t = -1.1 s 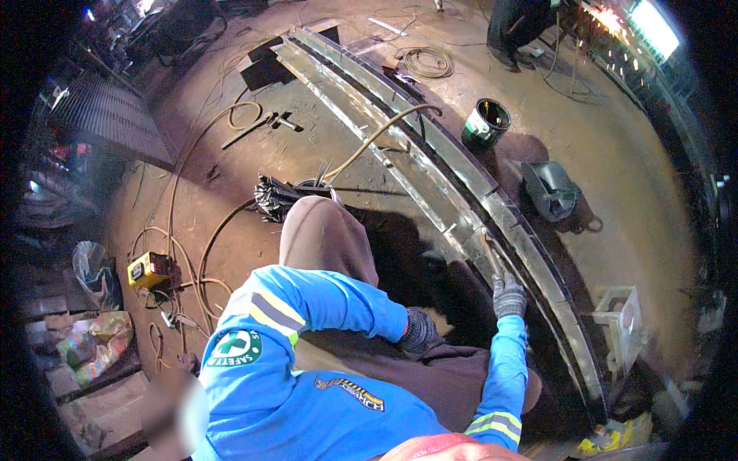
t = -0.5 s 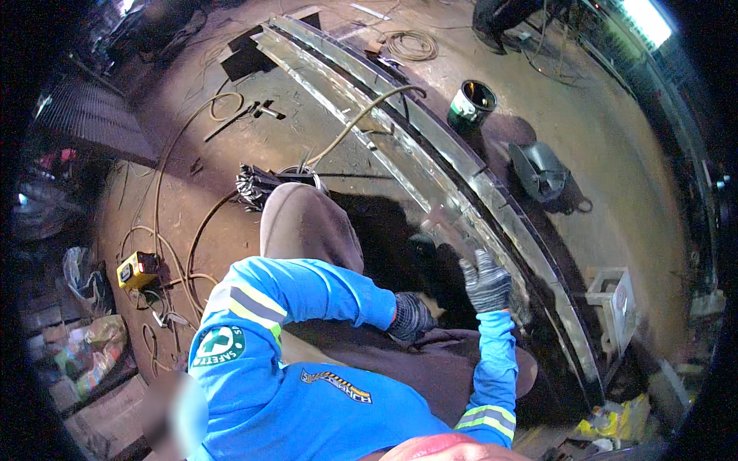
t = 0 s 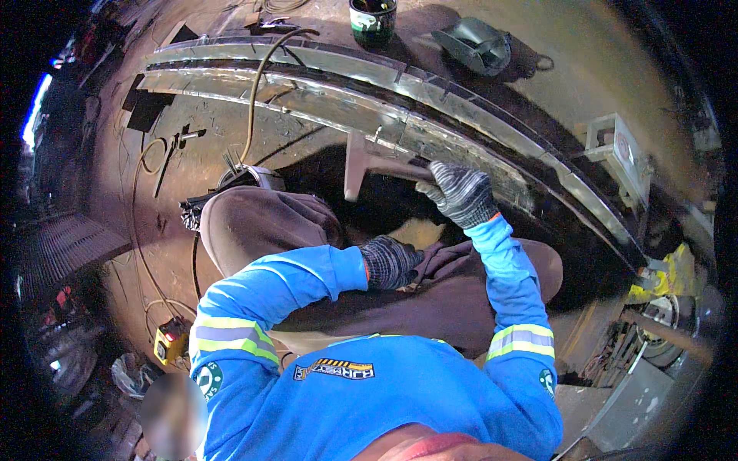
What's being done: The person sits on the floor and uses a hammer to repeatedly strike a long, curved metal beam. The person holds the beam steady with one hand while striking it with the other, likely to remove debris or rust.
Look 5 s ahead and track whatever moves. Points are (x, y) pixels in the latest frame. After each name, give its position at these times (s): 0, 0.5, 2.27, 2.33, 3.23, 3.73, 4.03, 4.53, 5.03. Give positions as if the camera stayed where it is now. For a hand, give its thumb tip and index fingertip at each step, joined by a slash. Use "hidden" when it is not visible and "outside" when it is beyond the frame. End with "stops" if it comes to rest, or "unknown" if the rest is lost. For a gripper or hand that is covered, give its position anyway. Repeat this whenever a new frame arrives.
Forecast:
chipping hammer: (379, 166) (395, 168) (497, 134) (498, 132) (473, 159) (444, 161) (448, 172) (533, 149) (520, 141)
left hand: (412, 276)/(410, 261) (411, 278)/(407, 263) (441, 240)/(443, 229) (440, 239)/(442, 229) (438, 247)/(440, 235) (407, 283)/(409, 264) (409, 276)/(410, 259) (441, 237)/(442, 231) (442, 235)/(438, 230)
right hand: (423, 185)/(436, 163) (432, 190)/(448, 173) (499, 172)/(509, 172) (502, 171)/(512, 168) (479, 191)/(493, 190) (456, 205)/(469, 200) (470, 195)/(481, 184) (516, 178)/(527, 173) (512, 180)/(520, 182)

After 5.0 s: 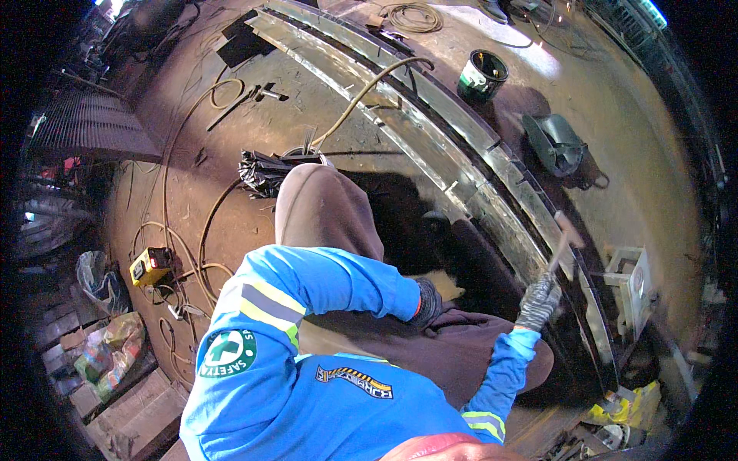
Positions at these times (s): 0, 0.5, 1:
chipping hammer: (562, 245) (499, 263) (593, 254)
right hand: (541, 275)/(546, 279) (507, 297)/(519, 292) (572, 277)/(584, 277)

